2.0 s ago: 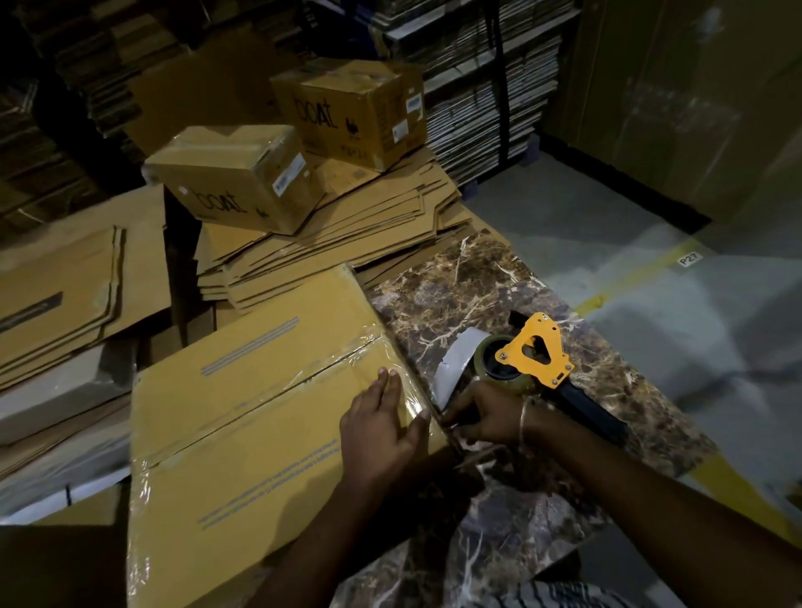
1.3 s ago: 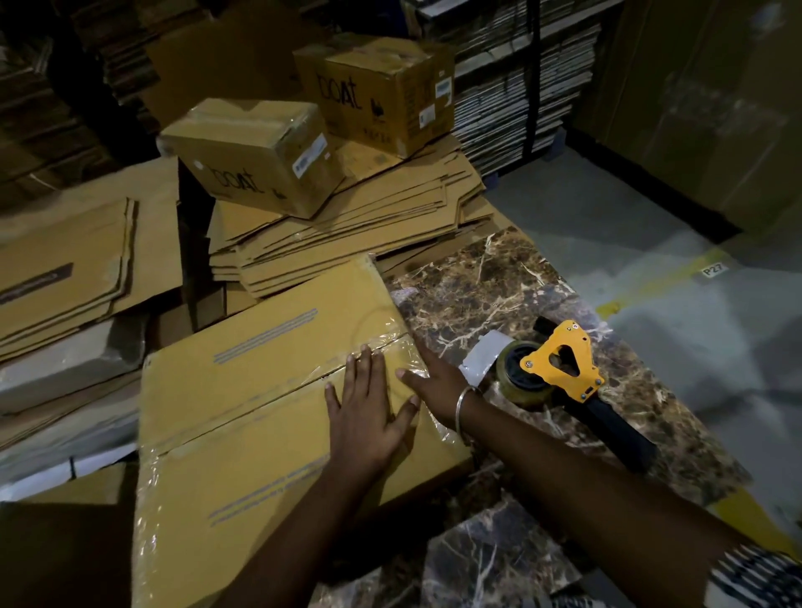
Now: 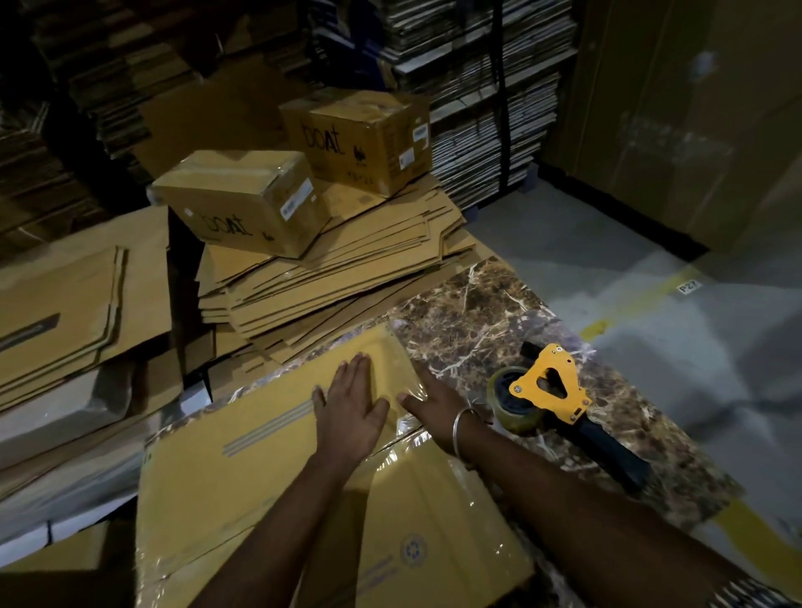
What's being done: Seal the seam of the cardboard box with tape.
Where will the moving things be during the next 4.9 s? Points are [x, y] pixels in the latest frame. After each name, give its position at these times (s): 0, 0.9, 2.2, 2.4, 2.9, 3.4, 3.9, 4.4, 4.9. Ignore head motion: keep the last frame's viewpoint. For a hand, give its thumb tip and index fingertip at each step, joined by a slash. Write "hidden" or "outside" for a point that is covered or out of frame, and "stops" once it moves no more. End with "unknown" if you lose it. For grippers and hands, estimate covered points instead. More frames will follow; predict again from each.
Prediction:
wide yellow-brown taped cardboard box: [313, 501] [340, 475] [349, 490] [342, 499] [315, 513] [314, 526] [299, 537] [293, 531] [300, 535]
left hand: [385, 397]/[365, 355] [408, 336]/[382, 321] [416, 342]/[407, 343] [429, 324]/[423, 336] [392, 468]/[371, 423] [269, 546]/[229, 512] [199, 581]/[182, 536] outside/[161, 557] outside/[140, 573]
right hand: [400, 396]/[408, 361] [398, 394]/[411, 357] [394, 396]/[409, 361] [398, 395]/[409, 362] [395, 397]/[418, 360] [397, 403]/[416, 366] [386, 452]/[418, 396] [380, 445]/[406, 413] [333, 495]/[366, 446]

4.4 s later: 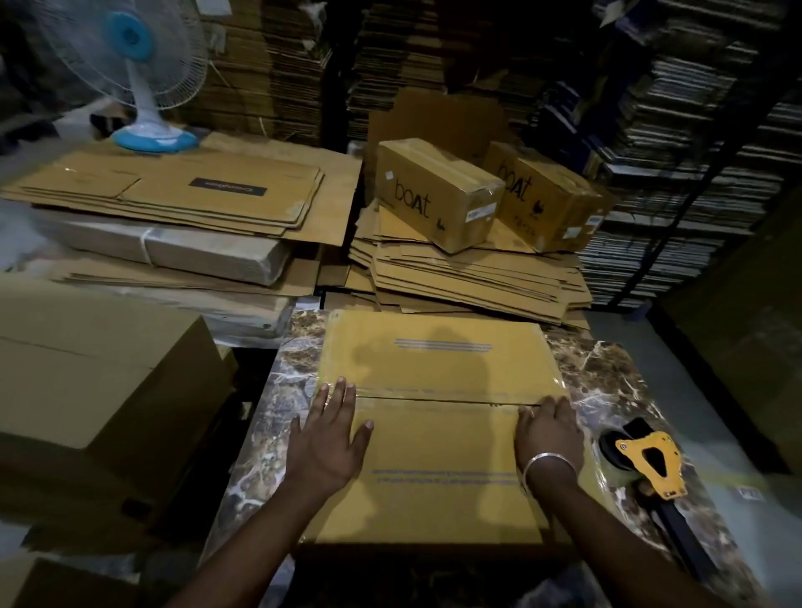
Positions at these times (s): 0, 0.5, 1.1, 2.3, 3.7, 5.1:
left hand: [369, 420]/[347, 380] [323, 402]/[325, 381] [307, 434]/[328, 440] [298, 529]/[300, 506] [308, 418]/[311, 443] [324, 345]/[318, 358]
right hand: [527, 409]/[550, 402] [477, 420]/[512, 404] [319, 468]/[355, 410] [310, 483]/[337, 413] [348, 437]/[355, 402] [360, 425]/[371, 399]

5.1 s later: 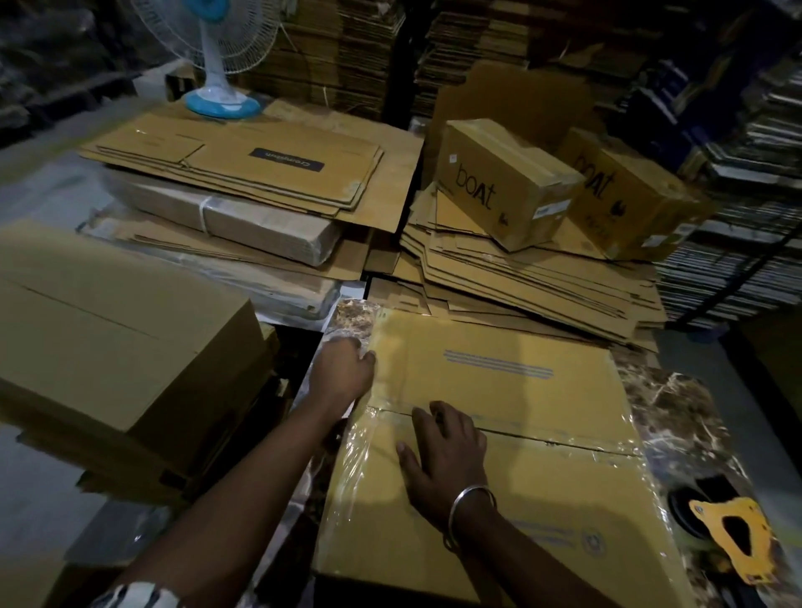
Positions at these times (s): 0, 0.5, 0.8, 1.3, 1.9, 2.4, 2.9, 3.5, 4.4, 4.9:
wide yellow-brown taped cardboard box: [497, 451] [497, 450] [498, 451] [499, 449] [498, 453] [495, 451] [476, 440] [467, 439] [500, 465] [509, 462]
left hand: [371, 351]/[362, 364] [383, 321]/[378, 325] [383, 319]/[378, 319] [383, 322]/[383, 325] [386, 323]/[381, 326] [391, 310]/[387, 323] [330, 322]/[339, 333] [284, 448]/[283, 473] [394, 474]/[374, 472] [433, 426]/[404, 415]
right hand: [402, 448]/[416, 418] [402, 450]/[415, 419] [402, 450]/[415, 419] [403, 449]/[416, 418] [403, 446]/[416, 416] [411, 441]/[429, 409] [418, 418]/[446, 383] [450, 429]/[461, 396] [576, 471]/[610, 458] [605, 478]/[634, 539]

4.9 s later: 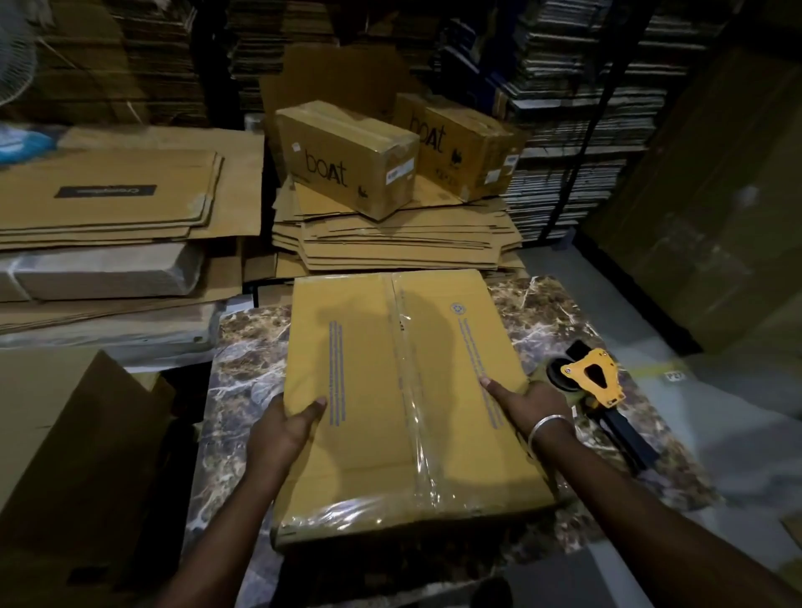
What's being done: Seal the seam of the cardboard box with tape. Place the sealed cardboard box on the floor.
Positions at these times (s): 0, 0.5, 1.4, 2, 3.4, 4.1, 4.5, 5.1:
wide yellow-brown taped cardboard box: [407, 395] [529, 318] [789, 263] [694, 335] [608, 426] [665, 400] [665, 400] hidden
left hand: [327, 392]/[306, 396] [440, 298]/[409, 306] [717, 242]/[685, 253] [667, 338]/[639, 342] [615, 428]/[599, 429] [681, 331]/[677, 322] [568, 338]/[569, 331] [368, 417]/[366, 413]
right hand: [483, 375]/[518, 411] [611, 277]/[633, 309] outside [752, 321]/[764, 345] [658, 437]/[656, 436] [697, 334]/[687, 334] [591, 351]/[587, 351] [425, 399]/[437, 405]

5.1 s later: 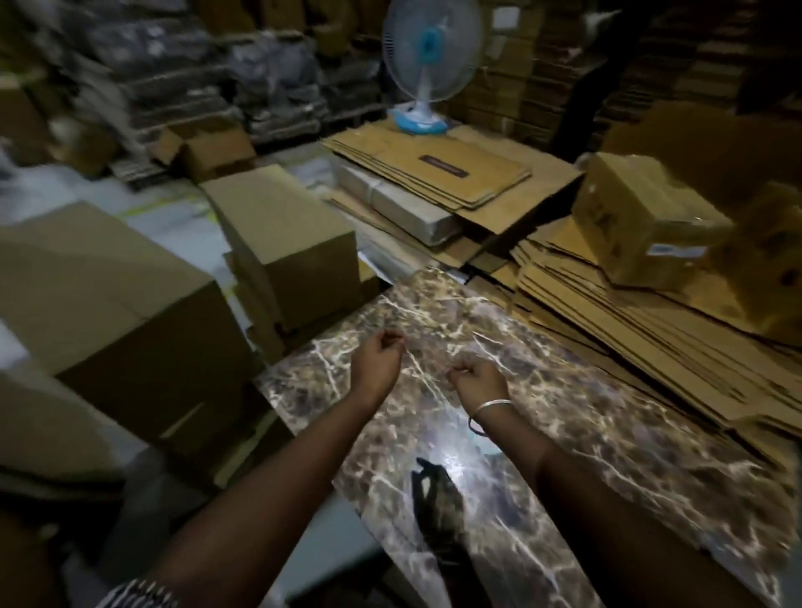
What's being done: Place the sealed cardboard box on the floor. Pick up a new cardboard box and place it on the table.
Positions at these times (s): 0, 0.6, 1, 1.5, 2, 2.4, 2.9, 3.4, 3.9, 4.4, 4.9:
long plain cardboard box: [286, 238] [257, 203] [273, 217] [277, 204] [373, 212] [480, 304] [496, 344] [500, 357] [506, 390] [491, 384] [486, 382]
left hand: [404, 342]/[406, 340] [281, 234]/[278, 231] [284, 242]/[264, 259] [264, 211]/[260, 221] [336, 213]/[327, 222] [428, 308]/[422, 301] [428, 334]/[424, 317] [464, 302]/[452, 288] [474, 323]/[454, 290] [516, 347]/[526, 314] [516, 359]/[530, 324]
right hand: [451, 377]/[448, 381] [320, 243]/[327, 247] [328, 228]/[352, 222] [317, 205]/[346, 199] [398, 247]/[415, 238] [491, 365]/[532, 356] [490, 378]/[535, 383] [481, 334]/[538, 327] [514, 370]/[559, 358] [632, 581]/outside [616, 607]/outside

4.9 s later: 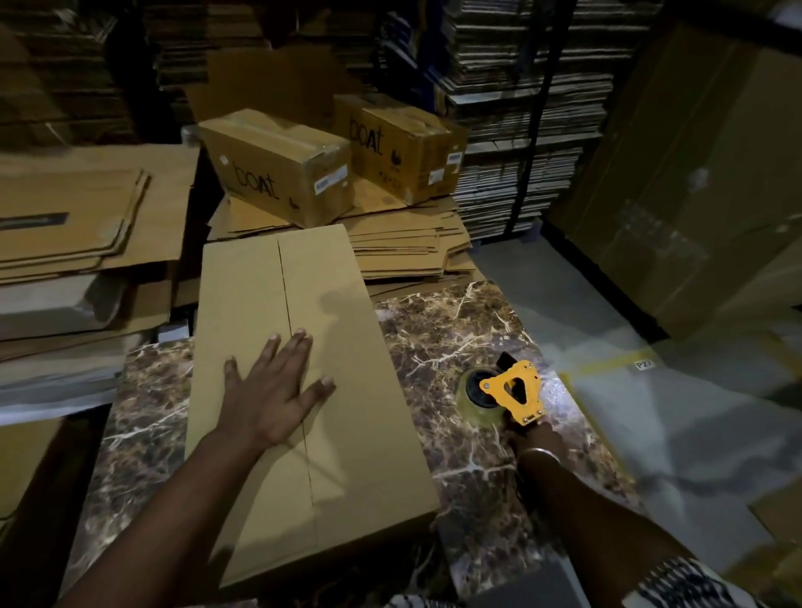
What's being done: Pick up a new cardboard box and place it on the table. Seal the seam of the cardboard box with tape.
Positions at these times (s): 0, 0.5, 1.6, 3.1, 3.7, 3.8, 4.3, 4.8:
long plain cardboard box: [305, 399] [327, 415] [339, 410] stops
yellow and black tape dispenser: [509, 395] [450, 322] [338, 293] [336, 284] [300, 267] [301, 264] [293, 250] [287, 249]
left hand: [329, 373]/[305, 330] [343, 402]/[313, 348] [258, 316]/[284, 332] [282, 311]/[287, 312] [278, 259]/[276, 262] [278, 243]/[275, 248] [279, 226]/[281, 233] [286, 238]/[282, 245]
right hand: [503, 435]/[529, 444] [447, 343]/[437, 373] [367, 305]/[336, 357] [365, 302]/[328, 354] [322, 280]/[300, 331] [321, 276]/[301, 327] [299, 265]/[288, 314] [295, 260]/[285, 312]

